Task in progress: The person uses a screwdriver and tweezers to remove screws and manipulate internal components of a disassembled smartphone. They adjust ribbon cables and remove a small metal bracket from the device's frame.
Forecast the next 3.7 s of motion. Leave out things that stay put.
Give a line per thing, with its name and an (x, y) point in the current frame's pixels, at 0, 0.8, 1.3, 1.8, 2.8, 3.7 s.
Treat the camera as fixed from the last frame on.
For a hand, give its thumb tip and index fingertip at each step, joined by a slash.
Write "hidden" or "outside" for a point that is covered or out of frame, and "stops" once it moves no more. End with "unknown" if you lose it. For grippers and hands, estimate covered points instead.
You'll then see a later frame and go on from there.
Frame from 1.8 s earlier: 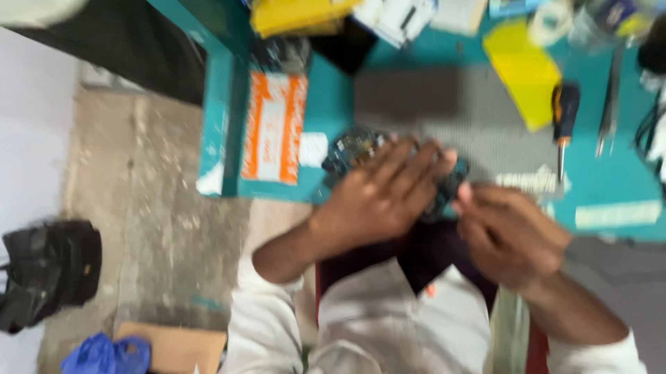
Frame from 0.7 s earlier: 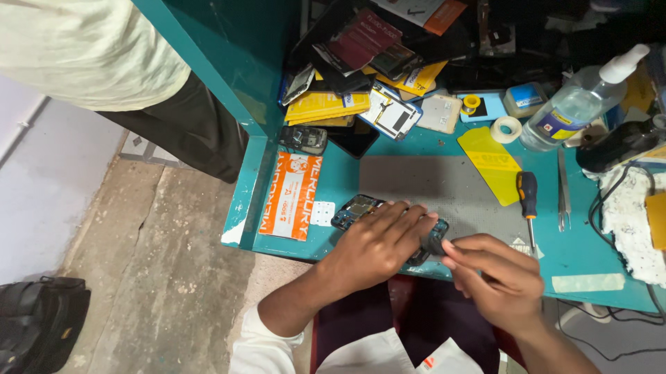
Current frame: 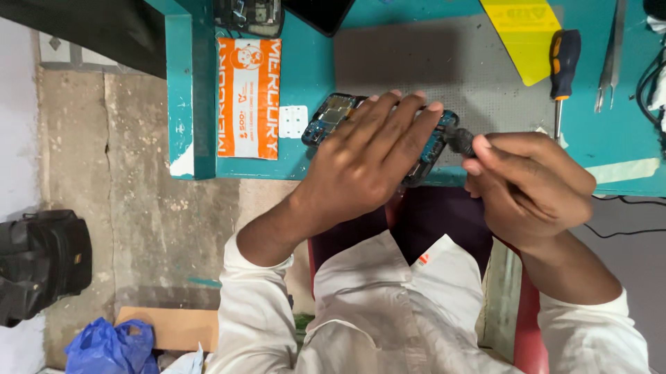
opened smartphone with exposed internals: (381, 139) (384, 138) (385, 136) (383, 136) (393, 130) (431, 60)
black and green toothbrush: (515, 171) (505, 168) (504, 172) (500, 171) (484, 100) hidden
left hand: (408, 142)/(430, 101) (423, 150)/(438, 105) (420, 150)/(439, 105) (415, 146)/(437, 102) (425, 157)/(455, 119) (411, 149)/(441, 138)
right hand: (467, 154)/(480, 140) (460, 149)/(470, 139) (459, 148)/(468, 142) (456, 152)/(464, 145) (470, 86)/(480, 40) (460, 112)/(452, 82)

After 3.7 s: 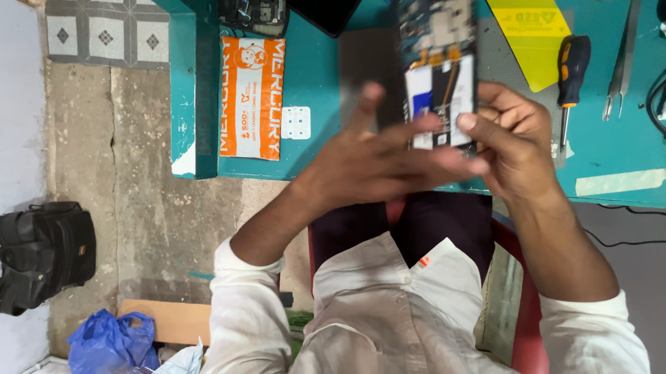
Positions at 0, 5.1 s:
right hand: (466, 121)/(458, 90) (457, 140)/(461, 112)

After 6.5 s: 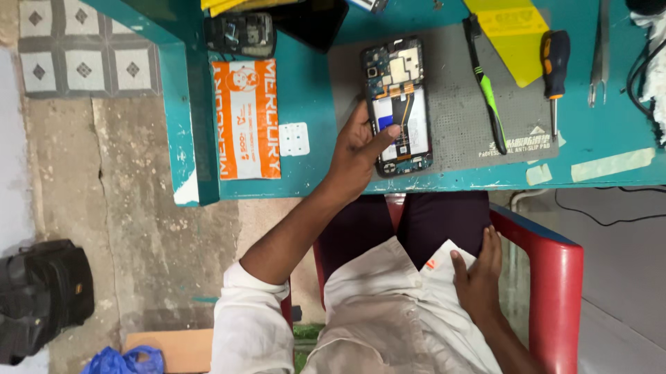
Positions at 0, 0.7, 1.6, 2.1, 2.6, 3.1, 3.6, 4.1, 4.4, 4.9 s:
opened smartphone with exposed internals: (398, 107) (389, 104) (393, 100) (395, 106) (400, 108) (396, 107) (394, 106) (393, 106) (389, 107) (382, 115)
black and green toothbrush: (485, 85) (472, 74) (500, 90) (491, 96) (491, 94) (492, 96) (491, 109) (490, 113) stops
left hand: (399, 129)/(396, 98) (394, 126)/(387, 97) (393, 124)/(390, 96) (392, 125)/(391, 98) (393, 127)/(394, 101) (388, 120)/(393, 98) (387, 119)/(393, 102) (388, 119)/(392, 101) (390, 118)/(388, 99) (377, 110)/(381, 99)
right hand: (453, 253)/(484, 230) (470, 86)/(479, 65) (486, 96)/(478, 81) (488, 106)/(462, 92) (488, 104)/(469, 79) (490, 107)/(466, 79) (463, 108)/(450, 101) (446, 115)/(441, 107) (439, 120)/(436, 113) (442, 123)/(439, 112)

